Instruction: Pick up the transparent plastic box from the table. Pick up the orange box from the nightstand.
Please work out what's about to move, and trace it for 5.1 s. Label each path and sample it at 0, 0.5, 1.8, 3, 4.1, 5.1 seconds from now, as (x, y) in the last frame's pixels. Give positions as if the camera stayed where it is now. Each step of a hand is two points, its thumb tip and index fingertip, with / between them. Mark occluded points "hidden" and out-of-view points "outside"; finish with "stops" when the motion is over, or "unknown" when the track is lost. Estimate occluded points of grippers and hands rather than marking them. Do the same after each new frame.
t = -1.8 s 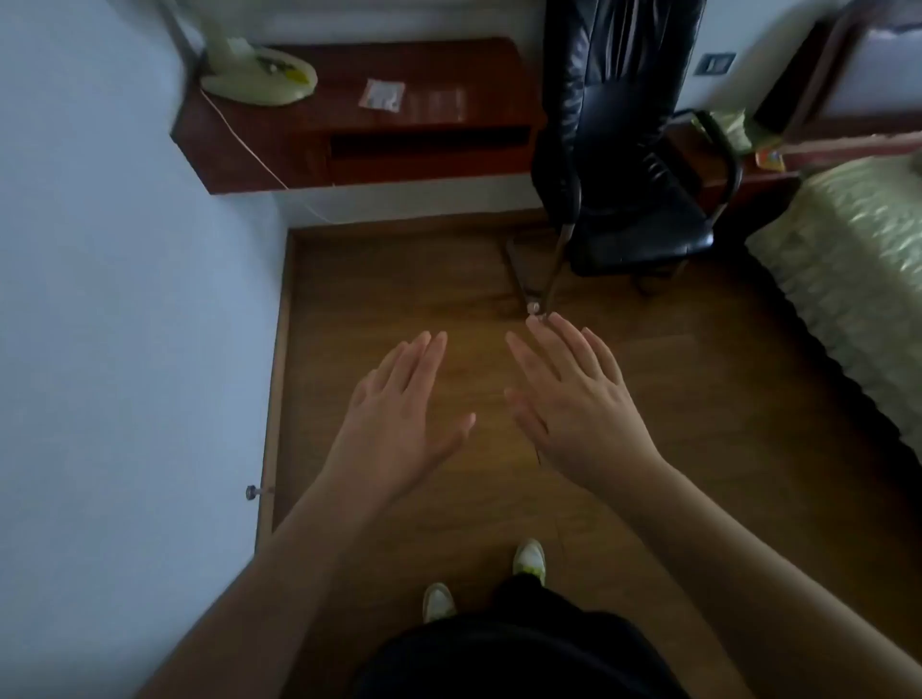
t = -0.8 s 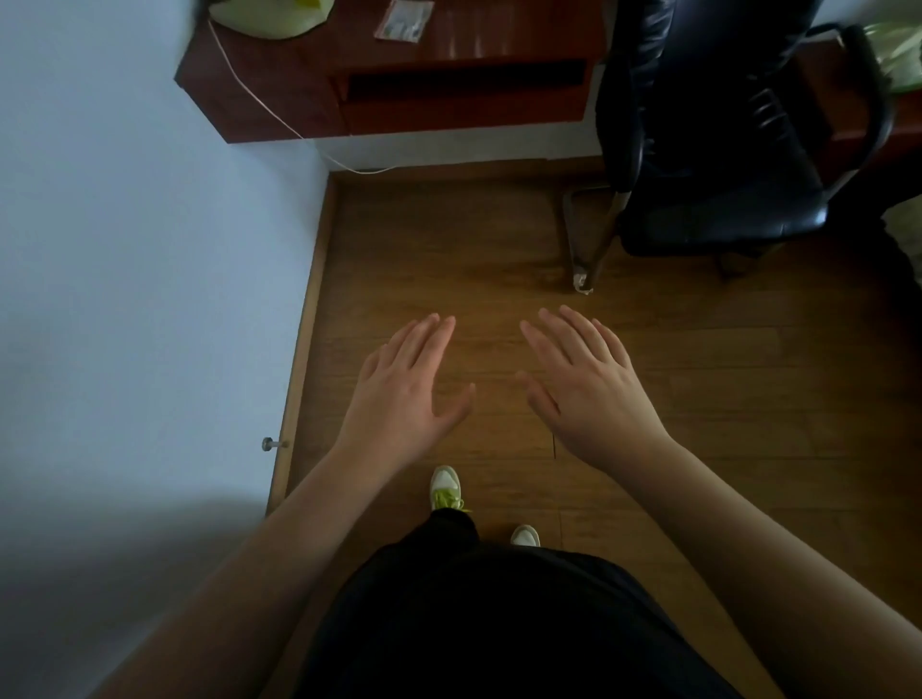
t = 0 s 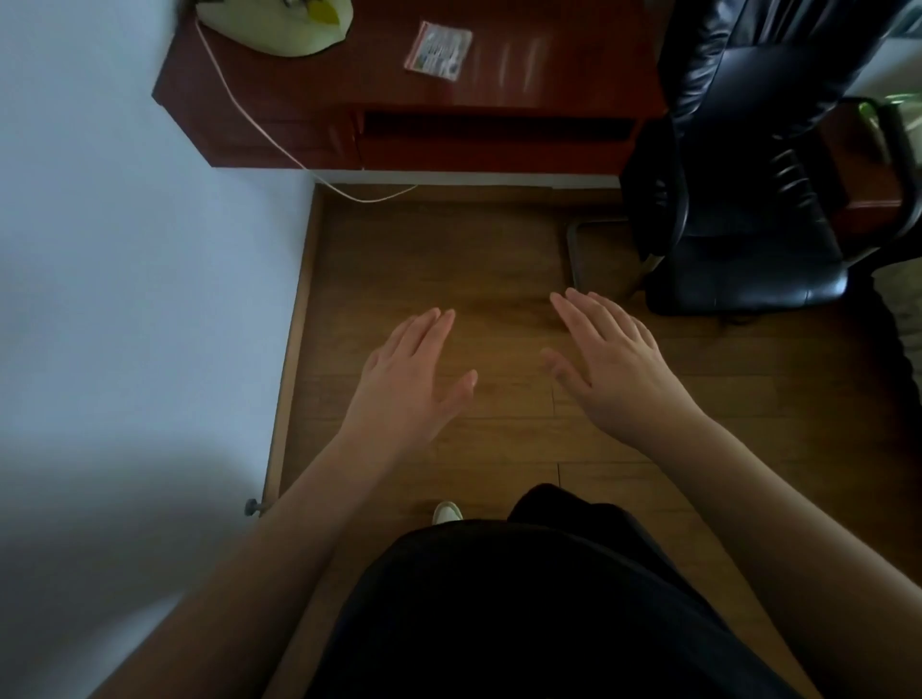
white printed packet in clear plastic: (439, 50) (439, 50) (439, 50) (442, 64) (517, 53) (759, 166)
left hand: (475, 368)/(448, 303) (529, 236)/(501, 185) (451, 25)/(440, 4) (440, 60)/(404, 65) (514, 41)/(516, 48) (762, 155)/(765, 156)
right hand: (543, 349)/(557, 291) (569, 215)/(572, 178) (466, 7)/outside outside (566, 48)/(596, 25) (836, 232)/(907, 223)

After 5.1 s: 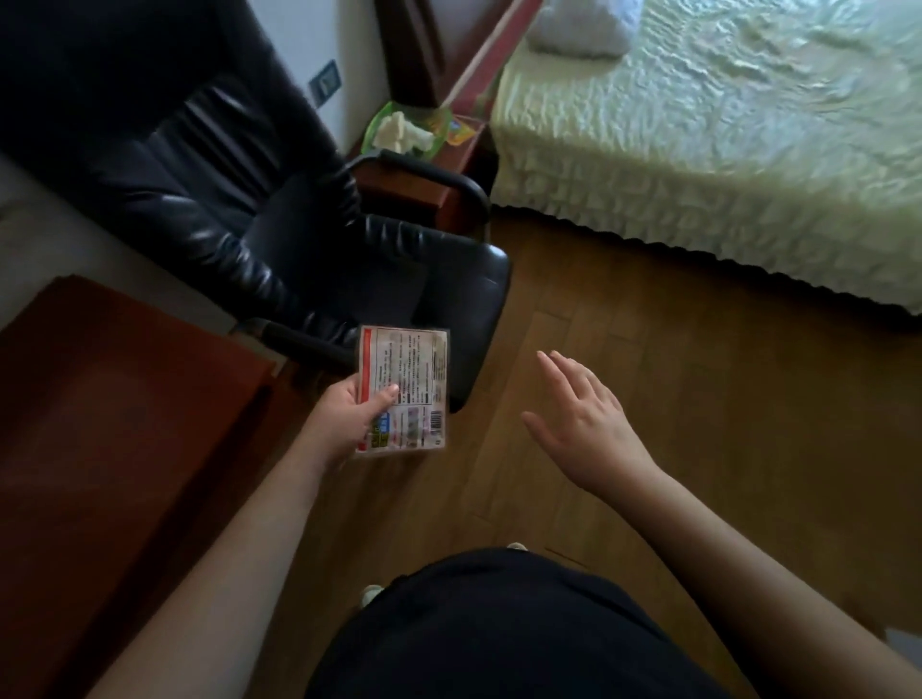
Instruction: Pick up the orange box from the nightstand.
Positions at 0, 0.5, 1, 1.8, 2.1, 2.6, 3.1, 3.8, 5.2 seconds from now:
white printed packet in clear plastic: (403, 389) (505, 296) (510, 197) (568, 101) (551, 83) (480, 52) (456, 34) (445, 13) (433, 73)
left hand: (394, 388)/(397, 382) (492, 301)/(492, 293) (503, 205)/(503, 204) (557, 112)/(557, 113) (539, 96)/(541, 95) (472, 63)/(474, 66) (449, 45)/(450, 49) (439, 28)/(439, 26) (428, 83)/(429, 87)
right hand: (524, 408)/(544, 344) (602, 336)/(626, 285) (606, 226)/(631, 186) (651, 102)/(657, 75) (614, 75)/(614, 52) (538, 32)/(531, 15) (502, 14)/(493, 2) (479, 41)/(473, 42) (461, 123)/(462, 120)

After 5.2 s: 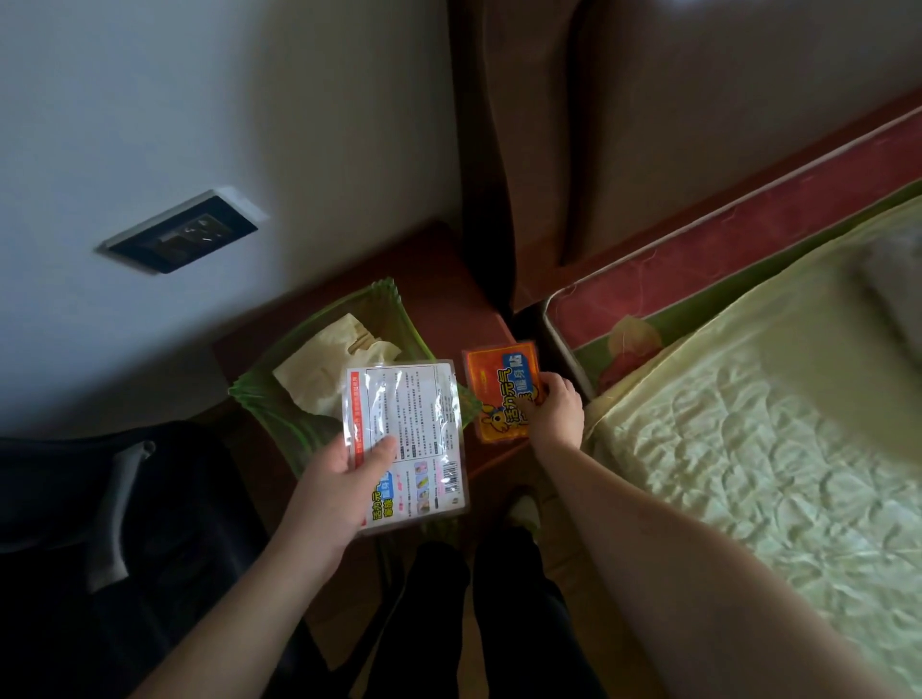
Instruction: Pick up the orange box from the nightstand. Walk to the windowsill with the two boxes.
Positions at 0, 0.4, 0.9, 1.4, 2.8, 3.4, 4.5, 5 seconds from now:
white printed packet in clear plastic: (405, 444) (423, 459) (605, 606) (698, 682) hidden hidden hidden hidden
orange packet with cartoon kangaroo: (504, 391) (556, 416) (819, 622) outside hidden hidden hidden hidden
left hand: (392, 436)/(398, 430) (410, 452)/(416, 437) (588, 598)/(596, 549) (704, 670)/(713, 625) unknown
right hand: (519, 401)/(537, 380) (562, 429)/(574, 412) (826, 627)/(811, 585) outside unknown

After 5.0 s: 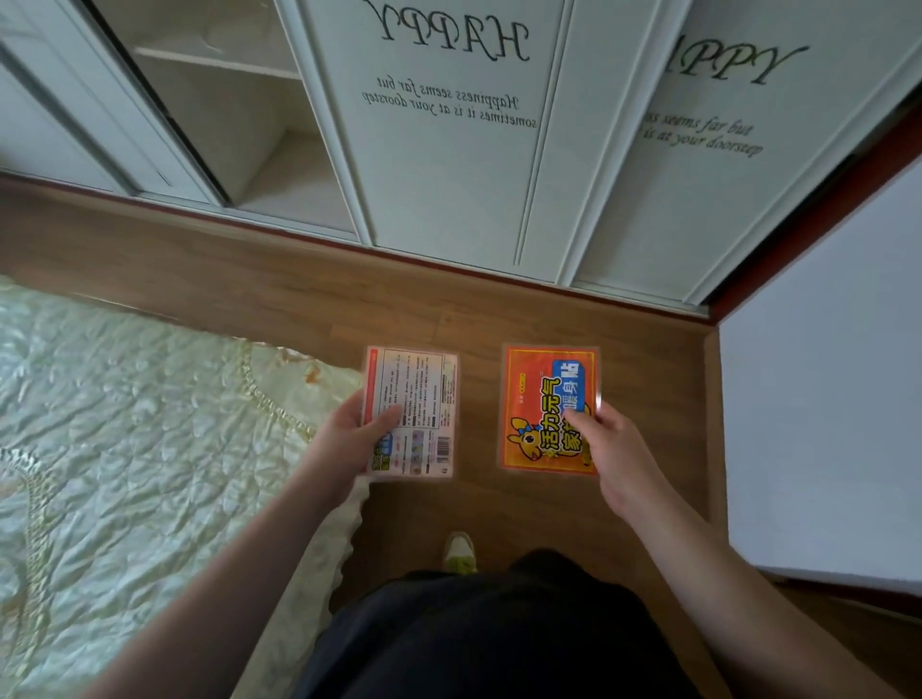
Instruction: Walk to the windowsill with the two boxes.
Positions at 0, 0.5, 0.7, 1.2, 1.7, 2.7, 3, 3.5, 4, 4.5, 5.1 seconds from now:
white printed packet in clear plastic: (411, 414) (449, 279) (441, 241) (353, 227) (244, 183) (134, 116) (67, 116) outside outside outside outside
orange packet with cartoon kangaroo: (550, 409) (561, 277) (551, 214) (441, 170) (315, 130) (195, 75) (135, 75) (20, 43) outside outside outside
left hand: (402, 409)/(401, 401) (441, 274)/(440, 273) (434, 237)/(432, 236) (344, 225)/(340, 225) (233, 179)/(232, 183) (120, 114)/(121, 116) (52, 115)/(56, 118) outside outside outside outside
right hand: (564, 408)/(555, 401) (572, 272)/(564, 269) (561, 207)/(552, 206) (449, 163)/(439, 159) (320, 123)/(310, 120) (198, 66)/(192, 72) (134, 65)/(132, 74) (23, 37)/(13, 36) outside outside outside

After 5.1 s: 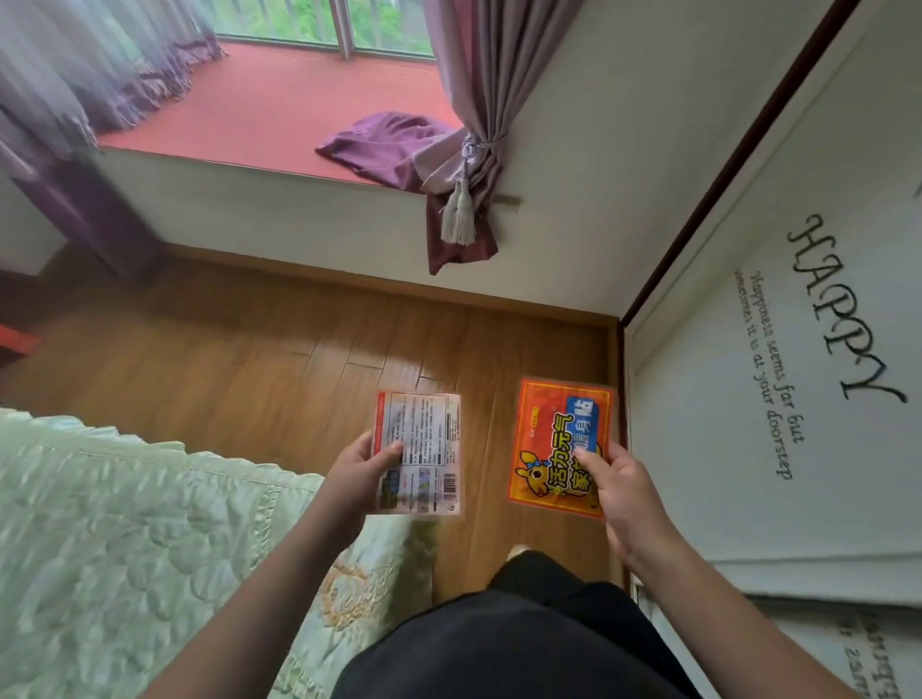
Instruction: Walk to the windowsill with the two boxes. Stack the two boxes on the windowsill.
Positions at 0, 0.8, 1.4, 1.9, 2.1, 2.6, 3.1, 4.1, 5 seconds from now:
white printed packet in clear plastic: (418, 453) (403, 280) (245, 255) (160, 210) (138, 197) (86, 132) (26, 105) (77, 53) hidden
orange packet with cartoon kangaroo: (560, 447) (484, 245) (330, 200) (237, 166) (204, 147) (143, 106) (94, 91) (123, 51) (94, 21)
left hand: (404, 447)/(409, 442) (391, 275)/(394, 277) (230, 255)/(235, 251) (147, 212)/(147, 204) (123, 191)/(128, 196) (69, 124)/(74, 130) (13, 102)/(15, 101) (65, 45)/(74, 48) (94, 32)/(108, 39)
right hand: (575, 444)/(569, 434) (493, 237)/(489, 235) (333, 188)/(329, 191) (240, 156)/(237, 159) (208, 138)/(203, 140) (149, 98)/(142, 97) (100, 84)/(94, 84) (130, 47)/(125, 45) (79, 17)/(84, 31)

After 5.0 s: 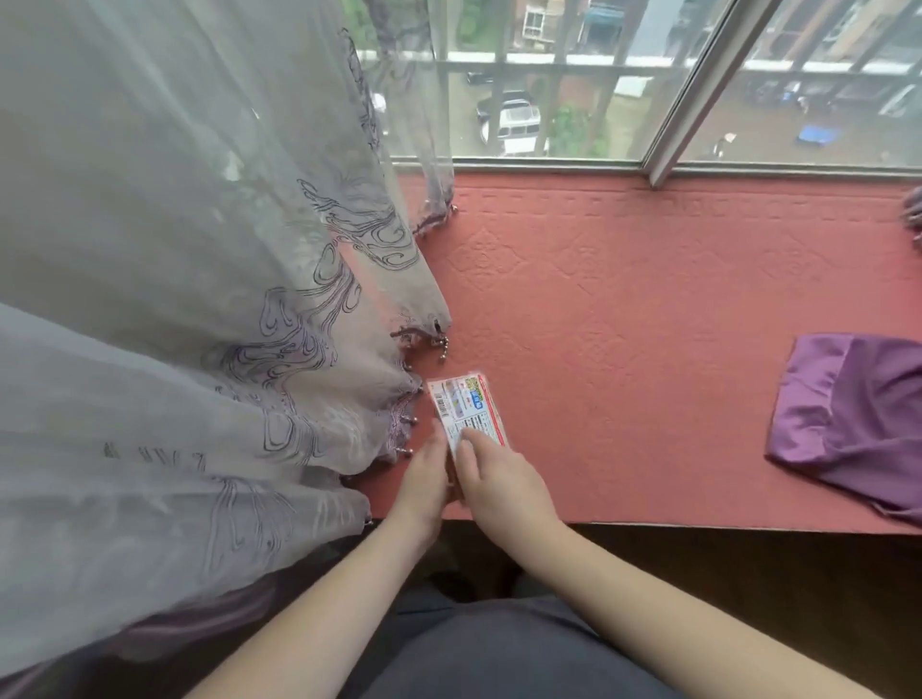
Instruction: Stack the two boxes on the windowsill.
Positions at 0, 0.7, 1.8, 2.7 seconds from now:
orange packet with cartoon kangaroo: (470, 418) (480, 447) (486, 468) (488, 467)
left hand: (446, 418)/(477, 425) (465, 437)/(466, 431) (456, 458)/(454, 459) (446, 456)/(446, 456)
right hand: (461, 442)/(457, 451) (508, 456)/(502, 452) (511, 475)/(514, 473) (535, 463)/(534, 469)

